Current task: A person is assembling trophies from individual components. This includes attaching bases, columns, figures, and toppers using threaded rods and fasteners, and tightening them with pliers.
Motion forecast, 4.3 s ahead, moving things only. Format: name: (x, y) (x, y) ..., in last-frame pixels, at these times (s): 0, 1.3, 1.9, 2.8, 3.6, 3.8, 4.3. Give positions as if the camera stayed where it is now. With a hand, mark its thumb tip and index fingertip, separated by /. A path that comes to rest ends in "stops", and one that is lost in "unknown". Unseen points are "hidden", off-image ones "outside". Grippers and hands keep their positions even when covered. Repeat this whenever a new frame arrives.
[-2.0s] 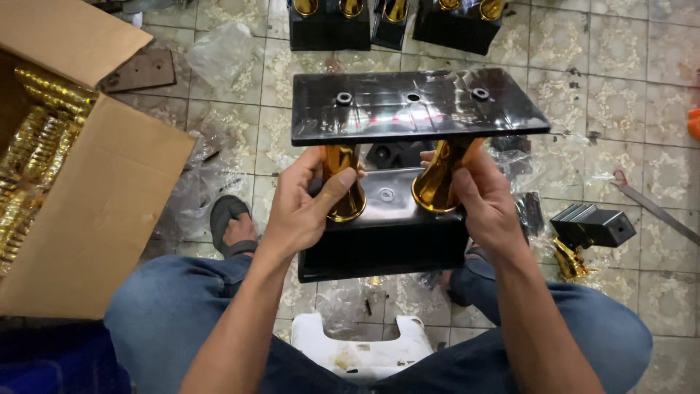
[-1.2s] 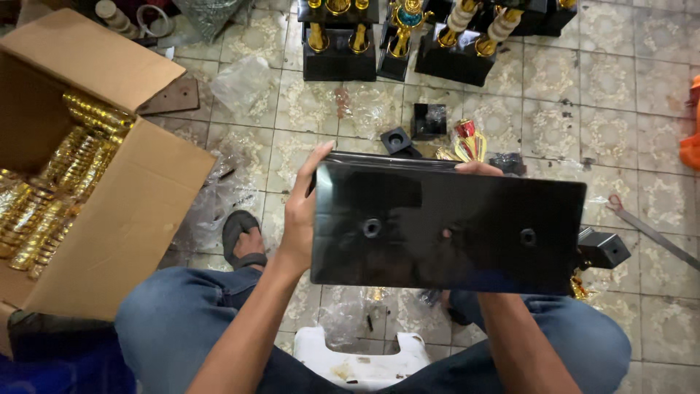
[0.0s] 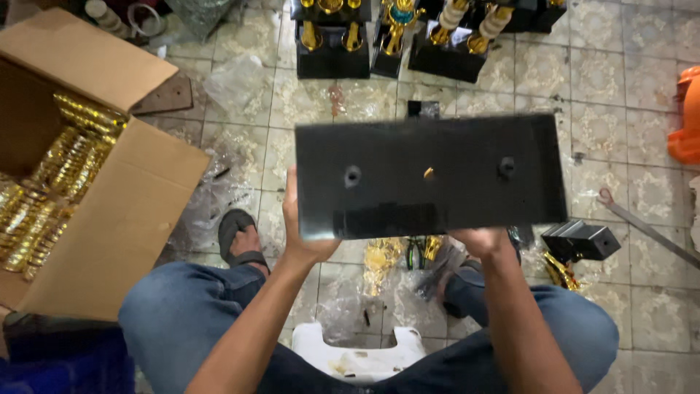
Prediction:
black trophy base with two gold columns: (424, 178) (342, 172) (330, 193) (326, 204) (309, 196) (335, 201) (320, 172)
left hand: (302, 178)/(321, 180) (301, 163)/(313, 163) (283, 177)/(298, 178) (286, 182)/(300, 192) (270, 160)/(281, 161) (318, 164)/(312, 164) (330, 212)/(311, 187)
right hand: (475, 197)/(459, 184) (417, 228)/(422, 224) (395, 227)/(398, 238) (397, 231)/(385, 228) (398, 217)/(405, 206) (421, 203)/(426, 198) (426, 230)/(426, 226)

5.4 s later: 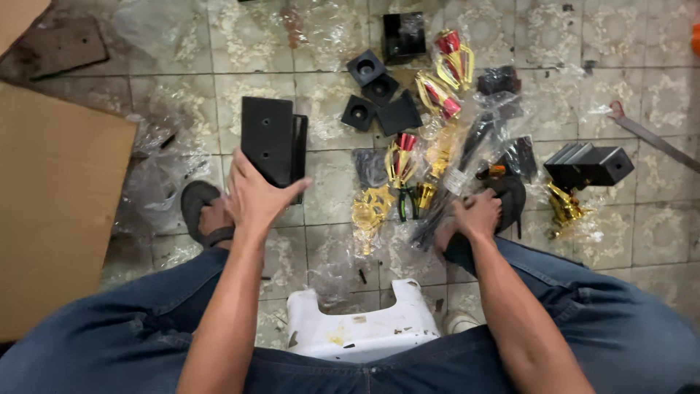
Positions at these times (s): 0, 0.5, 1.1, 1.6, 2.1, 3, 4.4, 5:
black trophy base with two gold columns: (273, 144) (275, 153) (283, 151) (263, 155) (253, 158) stops
gold eagle figure: hidden hidden hidden hidden hidden (312, 167) (300, 152) (302, 164)
left hand: (303, 186)/(234, 154) (280, 209)/(230, 156) (280, 203)/(238, 144) (255, 209)/(239, 141) (248, 215)/(217, 159) (343, 186)/(355, 160) (278, 153)/(292, 164) (252, 150)/(268, 163)
right hand: (455, 209)/(481, 199) (418, 187)/(432, 169) outside (572, 227)/(607, 229) (562, 232)/(582, 244) (359, 215)/(346, 150) (334, 168)/(332, 159) (372, 168)/(366, 166)

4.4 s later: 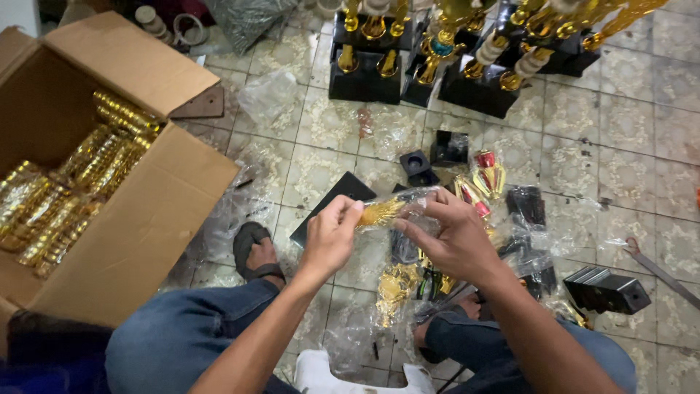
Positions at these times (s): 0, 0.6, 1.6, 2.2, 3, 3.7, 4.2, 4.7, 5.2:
gold eagle figure: (377, 213) (378, 222) (418, 189) (358, 221) (347, 206) (344, 207) (339, 214) (333, 207) (327, 204)
gold eagle figure: hidden hidden (472, 244) (418, 259) (392, 212) (391, 224) (388, 230) (383, 228) (413, 205)
clear plastic wrapper: (402, 205) (402, 221) (343, 191) hidden hidden hidden hidden hidden hidden
clear plastic wrapper: hidden hidden (470, 224) (413, 231) (424, 189) (415, 214) (415, 227) (408, 230) (380, 211)
left hand: (359, 211)/(364, 222) (352, 204)/(356, 216) (300, 184)/(312, 192) (362, 254)/(362, 244) (368, 227)/(360, 226) (361, 227)/(358, 219) (356, 222)/(356, 222) (346, 217)/(350, 222) (337, 211)/(341, 217)
right hand: (404, 230)/(402, 223) (428, 237)/(422, 235) (458, 196)/(454, 187) (409, 209)/(401, 209) (467, 182)/(465, 175) (452, 229)/(439, 222) (426, 247)/(432, 245) (414, 254)/(417, 225) (449, 219)/(448, 199)

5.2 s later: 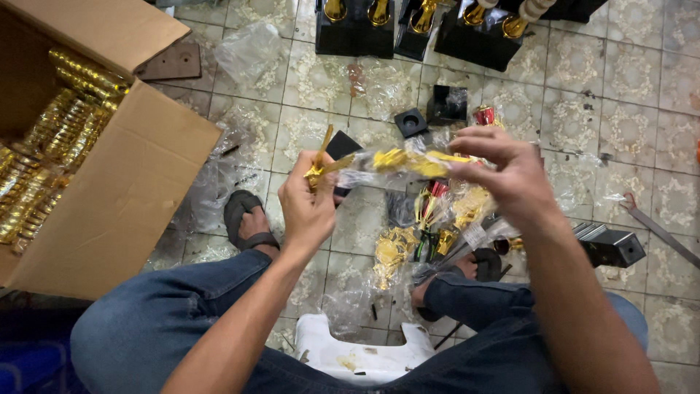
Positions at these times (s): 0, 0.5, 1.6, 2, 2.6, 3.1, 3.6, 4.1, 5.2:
black trophy base with two gold columns: (339, 155) (339, 155) (301, 194) (306, 176) (312, 169) (312, 169) (312, 169) (312, 169) (325, 170)
gold eagle figure: (319, 164) (380, 229) (356, 235) stops
gold eagle figure: (413, 162) (512, 151) (319, 194) (319, 190) (325, 201) (315, 194) (324, 197) (321, 194) (315, 196)
left hand: (331, 171)/(336, 177) (371, 243)/(371, 239) (291, 228)/(290, 212) (307, 224)/(301, 200) (318, 213)/(326, 193) (322, 210)/(331, 194) (320, 205)/(328, 198) (327, 208)/(319, 191) (311, 230)/(292, 191)
right hand: (453, 174)/(451, 154) (546, 142)/(540, 131) (316, 207)/(316, 197) (319, 204)/(316, 197) (325, 211)/(319, 200) (325, 217)/(317, 200) (324, 217)/(318, 198) (326, 207)/(323, 195) (318, 224)/(309, 194)

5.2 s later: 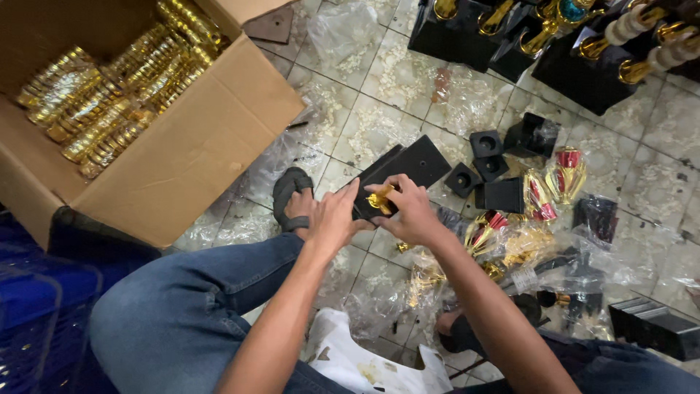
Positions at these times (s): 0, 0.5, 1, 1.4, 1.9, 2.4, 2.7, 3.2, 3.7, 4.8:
left hand: (366, 232)/(356, 186) (375, 236)/(356, 185) (373, 237)/(358, 183) (377, 237)/(360, 185) (377, 235)/(360, 185) (381, 234)/(360, 184) (377, 236)/(360, 184) (378, 235)/(361, 185) (375, 236)/(362, 184) (376, 230)/(363, 187)
right hand: (374, 228)/(374, 195) (381, 228)/(388, 207) (387, 225)/(393, 209) (382, 225)/(394, 211) (389, 227)/(398, 211) (389, 230)/(389, 209) (390, 222)/(399, 210) (370, 213)/(393, 198) (368, 212)/(390, 200) (369, 202)/(393, 206)

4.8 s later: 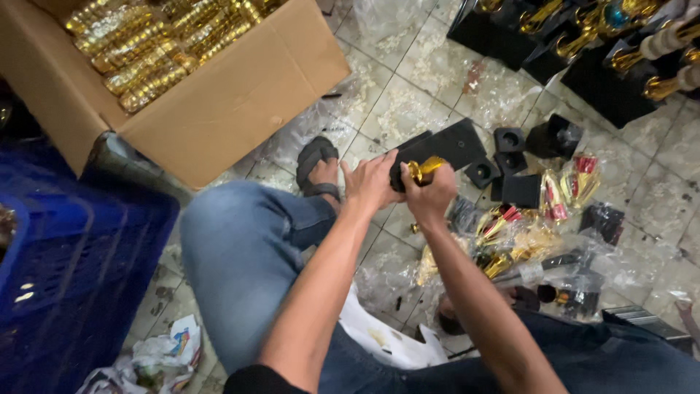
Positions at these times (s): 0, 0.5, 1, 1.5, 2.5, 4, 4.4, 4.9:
right hand: (401, 173)/(424, 179) (403, 179)/(425, 179) (397, 174)/(428, 154) (412, 182)/(431, 193) (403, 180)/(424, 178) (409, 181)/(429, 195) (412, 192)/(433, 196) (424, 188)/(412, 175)

